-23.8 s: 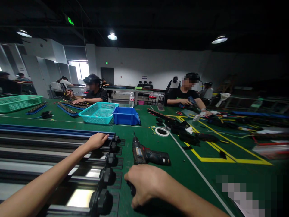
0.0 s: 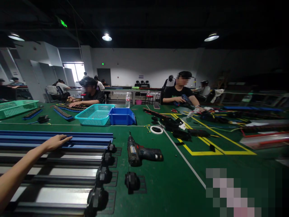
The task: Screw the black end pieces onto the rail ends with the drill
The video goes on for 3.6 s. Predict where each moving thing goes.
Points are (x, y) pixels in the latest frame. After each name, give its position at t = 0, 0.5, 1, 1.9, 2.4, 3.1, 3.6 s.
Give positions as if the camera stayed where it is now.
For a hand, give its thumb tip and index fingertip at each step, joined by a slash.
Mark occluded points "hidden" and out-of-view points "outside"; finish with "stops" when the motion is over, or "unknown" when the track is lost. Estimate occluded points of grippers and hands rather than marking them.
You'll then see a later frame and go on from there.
long blue rail: (55, 140) (50, 141) (53, 141) (49, 140) stops
left hand: (72, 138)/(69, 138) (70, 139)/(69, 139) (70, 139)/(68, 140) (85, 139)/(85, 141) stops

